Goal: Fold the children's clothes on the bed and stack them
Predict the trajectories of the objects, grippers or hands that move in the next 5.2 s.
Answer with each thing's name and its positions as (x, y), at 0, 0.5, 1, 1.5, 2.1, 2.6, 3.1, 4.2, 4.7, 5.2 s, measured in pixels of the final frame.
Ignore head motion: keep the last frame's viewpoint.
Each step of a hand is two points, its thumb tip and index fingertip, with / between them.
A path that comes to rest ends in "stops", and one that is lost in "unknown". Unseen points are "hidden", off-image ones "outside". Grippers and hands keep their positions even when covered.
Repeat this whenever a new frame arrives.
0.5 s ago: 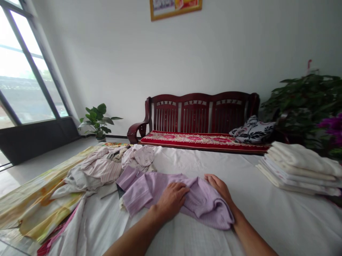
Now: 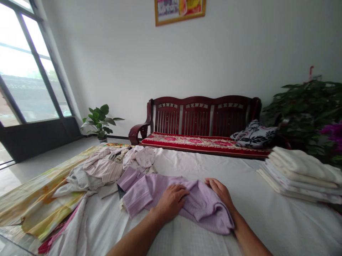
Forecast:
lilac ribbed children's pants: (179, 198) (181, 197) (181, 197) (178, 197) (178, 197) (180, 185) (200, 195) (203, 197) (203, 196) (201, 191)
left hand: (186, 200)/(191, 194) (185, 200)/(191, 196) (185, 200)/(191, 196) (185, 200)/(191, 196) (184, 199)/(190, 197) (166, 176)/(172, 173) (153, 178)/(155, 170) (160, 186)/(164, 183) (163, 180)/(164, 176) (158, 178)/(160, 174)
right hand: (209, 179)/(205, 180) (211, 179)/(205, 182) (210, 179)/(206, 182) (210, 180)/(206, 181) (218, 196)/(208, 191) (234, 182)/(231, 177) (251, 185)/(250, 181) unknown

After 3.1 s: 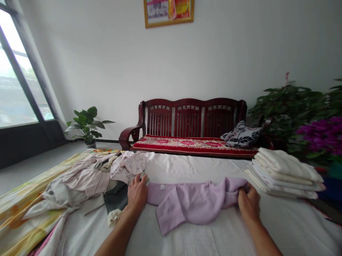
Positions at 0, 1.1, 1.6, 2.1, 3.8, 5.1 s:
left hand: (144, 186)/(146, 176) (151, 194)/(156, 190) (155, 187)/(156, 183) (149, 185)/(151, 181) (154, 177)/(155, 179) (149, 182)/(150, 183)

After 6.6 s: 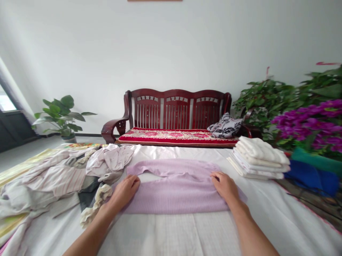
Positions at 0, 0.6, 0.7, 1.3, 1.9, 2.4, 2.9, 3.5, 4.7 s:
lilac ribbed children's pants: (179, 186) (176, 186) (177, 186) (176, 184) (175, 192) (175, 192) (176, 192) (179, 182) (179, 184)
dark gray garment with cream ruffles: (94, 198) (94, 198) (94, 198) (94, 198) (88, 192) (88, 200) stops
left hand: (136, 182)/(139, 183) (129, 172)/(128, 168) (129, 171)/(130, 169) (119, 165)/(117, 164) (126, 184)/(126, 179) (91, 185)/(95, 182) (126, 183)/(128, 179) (129, 171)/(126, 162) (127, 180)/(129, 177)
right hand: (214, 176)/(210, 175) (220, 175)/(222, 173) (220, 176)/(222, 175) (227, 171)/(228, 168) (231, 175)/(234, 172) (228, 176)/(227, 169) (225, 180)/(230, 182) (232, 170)/(235, 169) (239, 184)/(231, 180)

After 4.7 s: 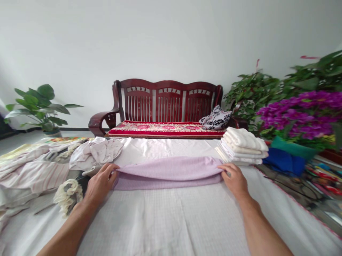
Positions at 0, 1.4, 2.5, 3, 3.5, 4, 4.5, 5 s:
left hand: (116, 172)/(118, 170) (105, 185)/(109, 188) (136, 182)/(139, 183) (154, 201)/(162, 185) (152, 199)/(160, 190) (143, 175)/(147, 176) (144, 168)/(143, 167) (142, 165)/(141, 166)
right hand: (224, 171)/(217, 167) (227, 177)/(223, 178) (192, 183)/(191, 187) (185, 190)/(177, 188) (193, 180)/(194, 188) (209, 168)/(207, 171) (220, 166)/(221, 171) (220, 163)/(223, 162)

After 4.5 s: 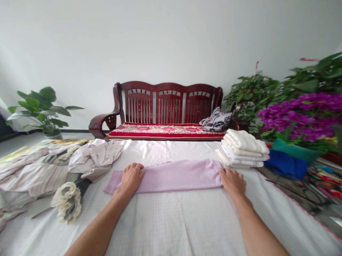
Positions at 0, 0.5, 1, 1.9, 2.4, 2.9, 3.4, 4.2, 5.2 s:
left hand: (144, 170)/(143, 169) (142, 167)/(141, 168) (163, 175)/(167, 167) (166, 179)/(169, 172) (181, 163)/(178, 160) (183, 168)/(176, 168) (179, 170)/(175, 174) (179, 161)/(181, 157) (203, 182)/(201, 168)
right hand: (221, 169)/(222, 173) (221, 166)/(223, 164) (225, 164)/(225, 160) (219, 171)/(218, 164) (226, 176)/(222, 169) (225, 175)/(222, 170) (225, 175)/(221, 170) (222, 171)/(220, 163) (227, 163)/(220, 161)

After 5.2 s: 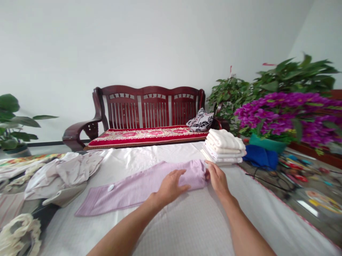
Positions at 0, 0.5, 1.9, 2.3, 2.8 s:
left hand: (188, 186)/(186, 171) (187, 157)/(190, 159) (140, 180)/(144, 181) (96, 194)/(92, 191) (88, 190)/(86, 195)
right hand: (210, 163)/(205, 161) (206, 165)/(209, 160) (209, 165)/(211, 166) (205, 169)/(210, 166) (208, 169)/(209, 164)

